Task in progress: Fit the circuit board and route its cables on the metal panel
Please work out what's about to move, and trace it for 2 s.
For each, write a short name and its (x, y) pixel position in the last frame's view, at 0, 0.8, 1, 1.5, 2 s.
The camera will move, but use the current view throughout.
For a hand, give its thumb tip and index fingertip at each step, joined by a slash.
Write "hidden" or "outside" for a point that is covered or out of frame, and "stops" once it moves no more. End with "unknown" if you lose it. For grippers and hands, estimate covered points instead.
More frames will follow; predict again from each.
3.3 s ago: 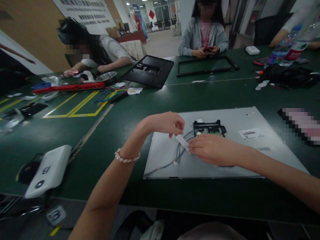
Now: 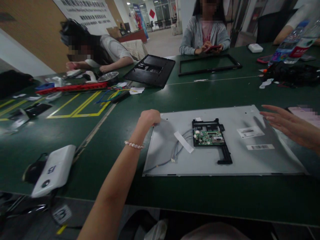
grey metal panel: (219, 140) (187, 143) (187, 146) (187, 146) (177, 141)
left hand: (155, 124)/(155, 126) (188, 117)/(181, 114) (237, 168)/(233, 139) (241, 180)/(256, 172) (232, 179)/(244, 173)
right hand: (267, 118)/(263, 108) (239, 145)/(229, 131) (237, 148)/(228, 130) (240, 143)/(229, 130) (234, 155)/(222, 143)

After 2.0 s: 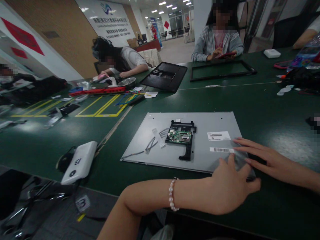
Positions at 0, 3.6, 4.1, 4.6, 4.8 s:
grey metal panel: (189, 143) (165, 134) stops
long white tape strip: (158, 138) hidden (140, 131) stops
right hand: (249, 163)/(235, 149) (198, 167)/(189, 151) unknown

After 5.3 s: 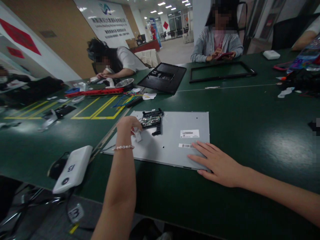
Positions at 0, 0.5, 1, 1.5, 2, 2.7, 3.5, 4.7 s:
grey metal panel: (163, 137) (163, 137) (163, 137) (167, 138) (174, 142) (189, 144) (224, 147) (236, 151)
long white tape strip: (138, 135) (136, 122) (154, 109) stops
small white tape piece: (154, 110) (154, 110) (159, 106) hidden hidden hidden hidden hidden
left hand: (140, 133)/(137, 131) (133, 114)/(132, 114) (151, 110)/(150, 108) (141, 109)/(139, 108) (137, 121)/(136, 121) (145, 120)/(143, 121) (164, 133)/(161, 133) (188, 119)/(183, 108)

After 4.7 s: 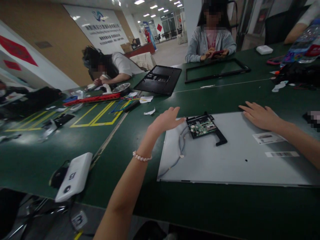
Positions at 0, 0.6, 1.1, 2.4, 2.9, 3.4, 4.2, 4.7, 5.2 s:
green circuit board in black bracket: (202, 127) (206, 127) (216, 133) (220, 138) stops
long white tape strip: (149, 113) (149, 113) (149, 113) (155, 110) (153, 116) (154, 115) (151, 114) (153, 119) (159, 112)
small white tape piece: hidden hidden hidden hidden hidden hidden (152, 121) (157, 119) (162, 117)
grey cable bundle: (182, 144) (182, 144) (186, 150) (190, 153) stops
left hand: (184, 120)/(179, 109) (200, 137)/(199, 117) (209, 144)/(210, 126) (155, 116)/(155, 111) (150, 114)/(149, 109) (155, 118)/(153, 112) (151, 116)/(151, 115) (153, 122)/(152, 122) (160, 116)/(159, 115)

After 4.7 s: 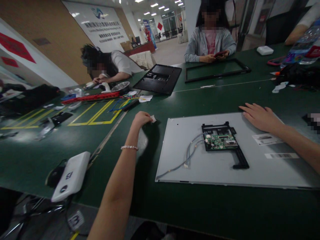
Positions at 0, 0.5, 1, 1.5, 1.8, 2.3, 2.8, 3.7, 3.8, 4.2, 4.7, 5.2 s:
green circuit board in black bracket: (219, 139) (219, 139) (219, 139) (219, 139) (220, 138) (223, 141) (223, 141) (225, 143) (225, 144) (228, 145) stops
long white tape strip: (153, 119) (158, 112) (173, 116) (190, 121) (191, 124) (193, 127) (193, 129) (191, 129) (193, 130) (206, 138) (209, 142) (209, 147)
small white tape piece: (156, 119) (161, 117) (174, 121) (189, 126) (190, 130) (191, 134) (189, 136) (191, 131) (192, 132) (200, 138) (203, 142) (203, 144)
left hand: (152, 121)/(151, 121) (159, 116)/(158, 115) (173, 122)/(174, 119) (191, 125)/(190, 122) (191, 127)/(191, 124) (191, 133)/(192, 129) (191, 134)/(191, 131) (192, 130)/(191, 127) (193, 129)/(191, 128) (203, 135)/(202, 134) (206, 140)/(205, 138) (207, 143)/(207, 142)
right hand: (244, 114)/(241, 107) (244, 114)/(241, 107) (245, 116)/(240, 108) (235, 143)/(220, 116) (237, 147)/(219, 121) (242, 149)/(221, 125) (241, 149)/(222, 123) (239, 145)/(226, 120) (238, 135)/(227, 119) (235, 129)/(225, 122) (217, 151)/(208, 142) (214, 151)/(210, 152)

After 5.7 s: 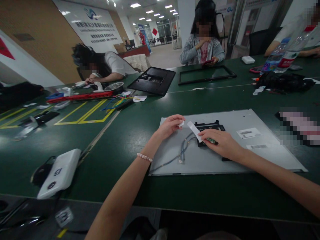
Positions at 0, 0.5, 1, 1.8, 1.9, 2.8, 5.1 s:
long white tape strip: (195, 131) (189, 141) (188, 144) (186, 146) (187, 148) (189, 148) hidden
left hand: (183, 123)/(184, 121) (179, 119)/(180, 118) (190, 139)/(192, 139) (187, 142)/(189, 141) (189, 146)/(191, 145) (190, 146)/(192, 144) (185, 141)/(188, 139)
right hand: (205, 142)/(201, 142) (199, 147)/(192, 148) (198, 148)/(194, 151) (197, 149)/(193, 150) (197, 149)/(194, 150) (199, 148)/(191, 144) (179, 142)/(173, 142)

